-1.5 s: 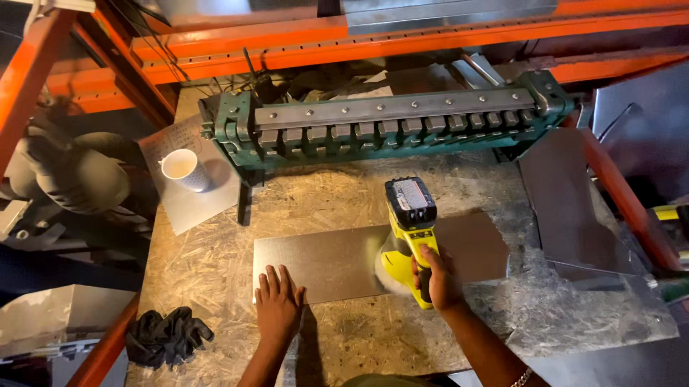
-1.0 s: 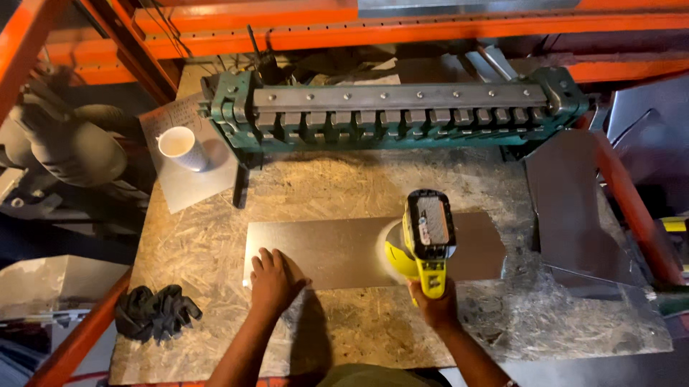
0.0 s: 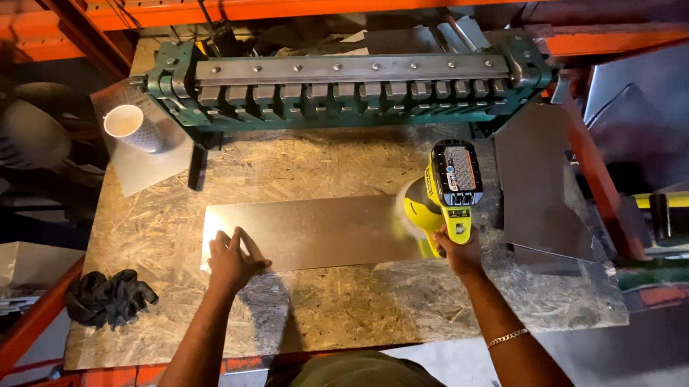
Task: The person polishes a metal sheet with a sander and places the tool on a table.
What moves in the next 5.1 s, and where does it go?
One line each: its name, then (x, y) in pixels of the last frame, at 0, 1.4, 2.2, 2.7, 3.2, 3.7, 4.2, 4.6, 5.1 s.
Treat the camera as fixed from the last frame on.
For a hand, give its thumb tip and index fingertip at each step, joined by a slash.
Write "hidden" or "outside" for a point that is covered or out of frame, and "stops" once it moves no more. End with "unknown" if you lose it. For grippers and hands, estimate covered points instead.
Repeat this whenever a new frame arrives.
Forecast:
yellow and black cordless sander: (446, 197) (417, 213) (446, 197) (434, 230) (415, 201) (440, 218) (421, 206) (389, 211) (408, 227)
right hand: (433, 233)/(439, 234) (408, 256)/(420, 253) (438, 235)/(444, 235) (424, 278)/(434, 275) (408, 241)/(416, 242) (435, 259)/(442, 262) (410, 245)/(416, 241) (381, 253)/(391, 248) (403, 275)/(413, 270)

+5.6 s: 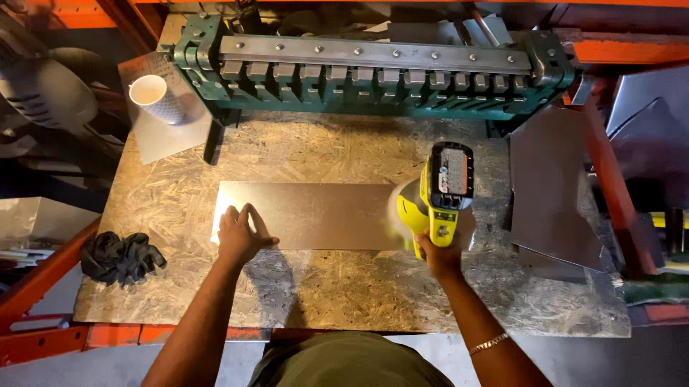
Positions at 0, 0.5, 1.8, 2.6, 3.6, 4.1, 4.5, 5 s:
yellow and black cordless sander: (437, 198) (378, 189) (427, 188) (352, 189) (438, 205) (400, 201) (435, 204) (438, 202)
right hand: (416, 235)/(423, 237) (369, 233)/(377, 231) (403, 225)/(413, 221) (351, 231)/(363, 225) (420, 244)/(429, 241) (394, 247)/(403, 246) (424, 249)/(431, 250) (430, 244)/(435, 246)

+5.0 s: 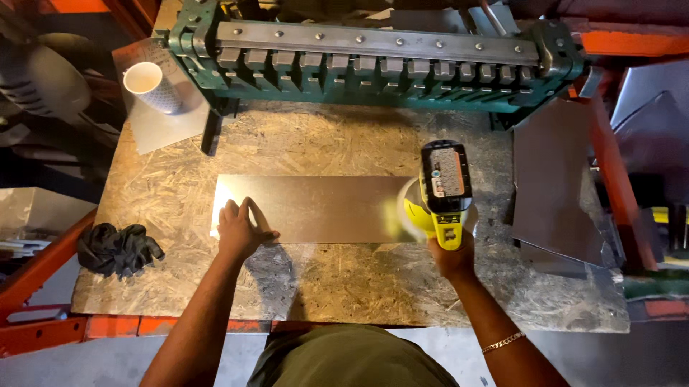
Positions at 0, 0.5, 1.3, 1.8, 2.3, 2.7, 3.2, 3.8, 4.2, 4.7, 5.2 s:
yellow and black cordless sander: (439, 195) (418, 196) (372, 197) (442, 191) (440, 196) (375, 196) (353, 199) (442, 186) (464, 196) (416, 202) (372, 198)
right hand: (430, 237)/(436, 239) (413, 242)/(421, 244) (372, 246)/(381, 239) (426, 235)/(446, 220) (422, 237)/(429, 234) (365, 246)/(376, 236) (359, 243)/(365, 232) (421, 223)/(449, 207) (440, 233)/(447, 232) (397, 243)/(406, 239) (361, 244)/(368, 238)

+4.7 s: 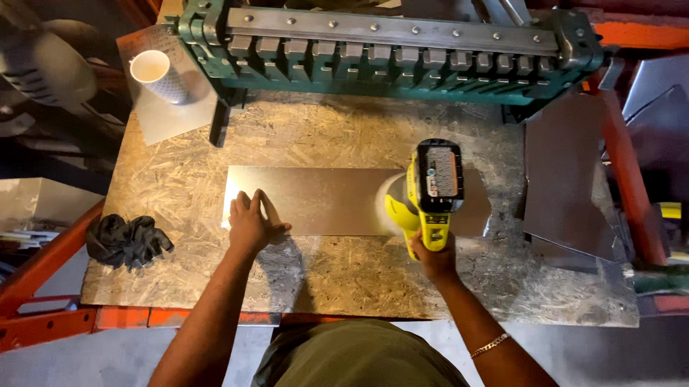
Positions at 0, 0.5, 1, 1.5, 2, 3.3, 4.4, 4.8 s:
yellow and black cordless sander: (428, 196) (384, 191) (406, 179) (466, 178) (428, 184) (319, 167) (352, 161) (304, 162)
left hand: (289, 229)/(258, 189) (287, 229)/(258, 190) (284, 228)/(255, 190) (285, 230)/(257, 193) (285, 228)/(255, 193) (336, 214)/(313, 194) (349, 198)/(342, 203) (306, 202)/(304, 207)
right hand: (408, 236)/(418, 233) (372, 237)/(379, 232) (398, 220)/(402, 218) (437, 211)/(447, 208) (403, 221)/(411, 220) (325, 214)/(327, 209) (414, 227)/(450, 201) (400, 222)/(449, 196)

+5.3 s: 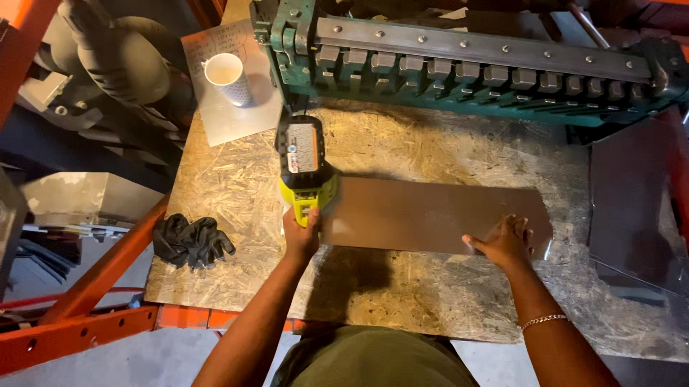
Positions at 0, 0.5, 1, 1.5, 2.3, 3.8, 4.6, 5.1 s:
yellow and black cordless sander: (305, 170) (303, 166) (352, 172) (419, 180) (410, 189) (303, 180) (303, 196) (316, 202)
left hand: (315, 207)/(313, 217) (318, 202)/(317, 214) (360, 211)/(355, 221) (426, 224)/(421, 224) (415, 234)/(405, 233) (316, 219)/(312, 226) (319, 234)/(317, 237) (330, 243)/(324, 248)

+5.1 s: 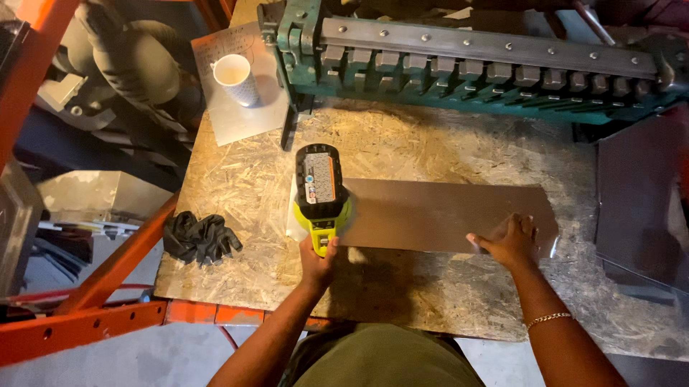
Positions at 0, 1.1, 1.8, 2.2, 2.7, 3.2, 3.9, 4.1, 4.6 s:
yellow and black cordless sander: (321, 199) (375, 192) (306, 206) (326, 209) (366, 208) (399, 203) (437, 207) (444, 208) (458, 191)
left hand: (334, 239)/(329, 244) (378, 233)/(371, 235) (325, 245)/(320, 251) (341, 254)/(335, 258) (375, 254)/(367, 256) (402, 249)/(394, 252) (424, 248)/(416, 252) (435, 251)/(426, 253) (453, 234)/(440, 236)
right hand: (470, 236)/(515, 213) (468, 235)/(512, 214) (470, 240)/(515, 214) (471, 238)/(515, 213) (474, 240)/(515, 209) (470, 229)/(508, 213) (488, 238)/(511, 219) (492, 241)/(509, 221) (492, 242)/(511, 223)

